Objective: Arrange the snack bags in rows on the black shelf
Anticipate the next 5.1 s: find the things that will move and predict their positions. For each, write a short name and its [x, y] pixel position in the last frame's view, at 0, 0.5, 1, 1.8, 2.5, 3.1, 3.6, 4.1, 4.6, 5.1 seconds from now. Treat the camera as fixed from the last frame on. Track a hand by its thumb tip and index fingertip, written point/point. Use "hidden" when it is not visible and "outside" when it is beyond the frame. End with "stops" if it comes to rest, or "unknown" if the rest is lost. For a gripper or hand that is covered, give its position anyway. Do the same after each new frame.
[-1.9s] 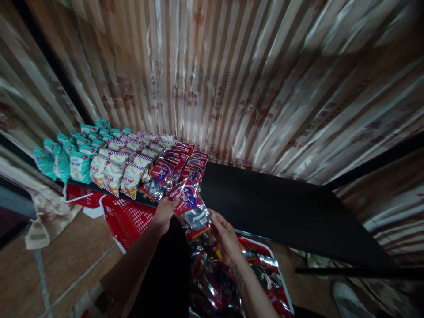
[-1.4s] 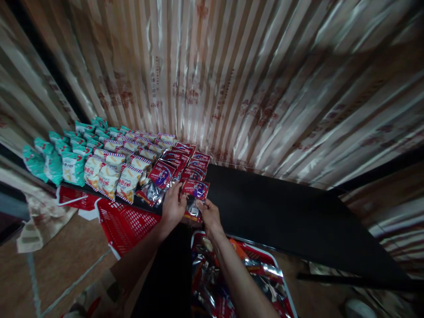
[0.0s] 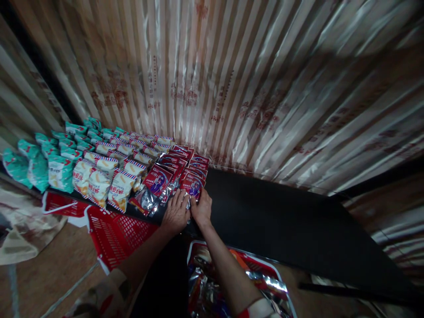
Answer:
red and silver snack bag: hidden hidden outside outside outside outside [216, 302] [203, 263] [191, 243] [184, 205]
left hand: [187, 210]/[189, 196] [189, 209]/[190, 194] [206, 287]/[212, 278] outside/[201, 317] [212, 310]/[211, 300] outside [198, 306]/[205, 288] [193, 278]/[199, 264] [183, 244]/[182, 238] [178, 213]/[175, 200]
right hand: [194, 197]/[199, 188] [198, 197]/[203, 189] [225, 252]/[220, 246] [220, 296]/[219, 297] [242, 301]/[243, 297] outside/[219, 310] [248, 251]/[247, 234] [207, 276]/[208, 256] [195, 244]/[199, 234] [188, 207]/[194, 195]

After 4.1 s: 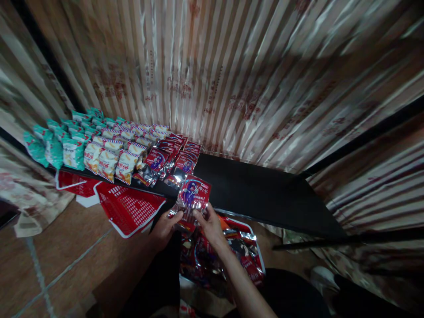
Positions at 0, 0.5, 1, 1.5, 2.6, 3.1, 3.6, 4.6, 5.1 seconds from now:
red and silver snack bag: [191, 201] [184, 195] [179, 175] [182, 171] [183, 168] [183, 167] [185, 166] [180, 172] [180, 172]
left hand: [184, 212]/[189, 209] [178, 196]/[177, 195] [174, 181]/[172, 173] [177, 184]/[179, 176] [181, 184]/[182, 172] [183, 183]/[183, 171] [188, 180]/[187, 169] [195, 190]/[197, 182] [198, 241]/[200, 230]
right hand: [194, 210]/[196, 203] [187, 197]/[190, 194] [182, 177]/[187, 170] [183, 177]/[191, 170] [186, 174]/[192, 168] [187, 169]/[197, 165] [191, 164]/[197, 159] [205, 181]/[205, 176] [213, 221]/[209, 217]

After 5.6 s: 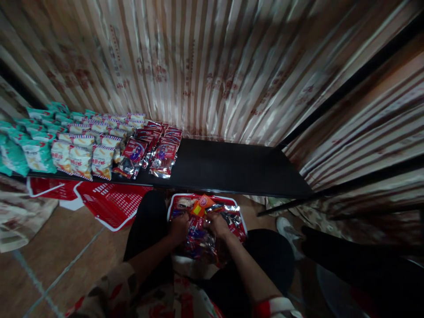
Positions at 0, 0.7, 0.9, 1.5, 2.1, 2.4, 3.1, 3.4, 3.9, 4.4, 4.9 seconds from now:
red and silver snack bag: [197, 232] [201, 204] [199, 197] [190, 187] [171, 166] [168, 162] [167, 159] [164, 161] [163, 160] stops
left hand: [187, 222]/[189, 224] [194, 200]/[192, 201] [193, 200]/[190, 203] [184, 189]/[183, 192] [161, 169]/[159, 164] [157, 166]/[156, 160] [165, 170]/[165, 160] [167, 171]/[168, 162] [167, 170]/[167, 161] [166, 169]/[164, 158] [168, 173]/[169, 163]

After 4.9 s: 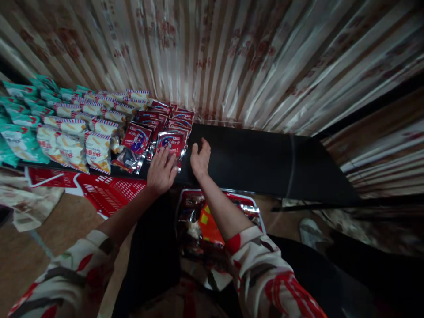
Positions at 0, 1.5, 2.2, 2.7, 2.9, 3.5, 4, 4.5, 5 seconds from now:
red and silver snack bag: [168, 151] [165, 160] [165, 160] [165, 160] [165, 160] [165, 160] [165, 160] hidden hidden
red and silver snack bag: hidden [238, 236] [235, 242] [233, 247] [236, 261] [215, 232] [175, 180] [168, 168] [165, 161]
left hand: [178, 170]/[179, 157] [207, 241]/[211, 240] [220, 231]/[221, 230] [208, 210]/[210, 210] [209, 224]/[213, 220] [187, 239]/[191, 236] [160, 188]/[166, 182] [159, 180]/[158, 174] [161, 178]/[161, 166]
right hand: [197, 146]/[202, 139] [243, 233]/[248, 224] [235, 233]/[236, 225] [237, 244]/[233, 231] [236, 246]/[233, 235] [201, 225]/[199, 212] [198, 157]/[215, 146] [167, 171]/[174, 170] [168, 169]/[172, 163]

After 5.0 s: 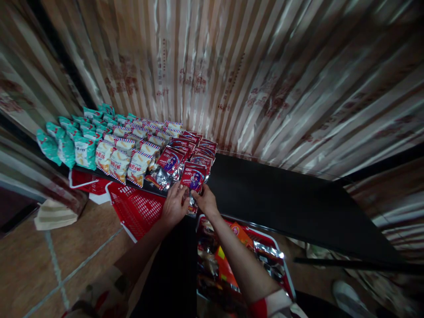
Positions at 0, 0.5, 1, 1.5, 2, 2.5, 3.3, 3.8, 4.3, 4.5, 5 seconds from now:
red and silver snack bag: [191, 184] [194, 181] [197, 178] [200, 177] [200, 175] [200, 172] [197, 174] [199, 183] [197, 181] [197, 176] [196, 173]
left hand: [187, 198]/[187, 188] [191, 197]/[191, 186] [193, 192]/[194, 182] [196, 193]/[197, 178] [197, 195]/[199, 177] [200, 193]/[198, 175] [201, 191]/[200, 175] [195, 190]/[197, 181] [192, 193]/[190, 184] [184, 191]/[184, 182] [188, 193]/[185, 181]
right hand: [193, 192]/[196, 186] [197, 189]/[202, 183] [199, 186]/[205, 179] [204, 180]/[213, 175] [203, 174]/[213, 169] [205, 169]/[217, 166] [220, 160]/[221, 160] [237, 182]/[236, 178] [201, 191]/[203, 190] [206, 185]/[206, 186] [204, 183]/[204, 184]

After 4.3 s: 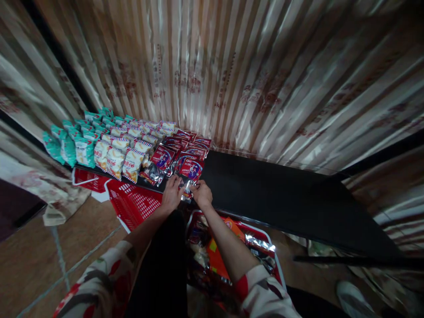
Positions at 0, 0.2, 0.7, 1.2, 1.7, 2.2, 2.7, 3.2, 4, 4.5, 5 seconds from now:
red and silver snack bag: [188, 176] [188, 171] [188, 169] [190, 168] [192, 166] [192, 164] [191, 165] [190, 165] [189, 172] stops
left hand: [183, 187]/[182, 179] [175, 185]/[176, 178] [180, 187]/[177, 176] [181, 183]/[179, 171] [189, 182]/[189, 171] [190, 179]/[191, 169] [190, 179]/[189, 167] [186, 181]/[189, 174] [234, 300]/[233, 269] [219, 287]/[219, 287] [238, 289]/[241, 287]
right hand: [191, 186]/[194, 184] [197, 179]/[196, 180] [195, 178]/[195, 179] [196, 176]/[197, 175] [199, 170]/[206, 165] [200, 162]/[207, 159] [197, 161]/[207, 159] [201, 172]/[208, 168] [264, 245]/[259, 237] [260, 265]/[265, 252] [259, 271]/[270, 256]

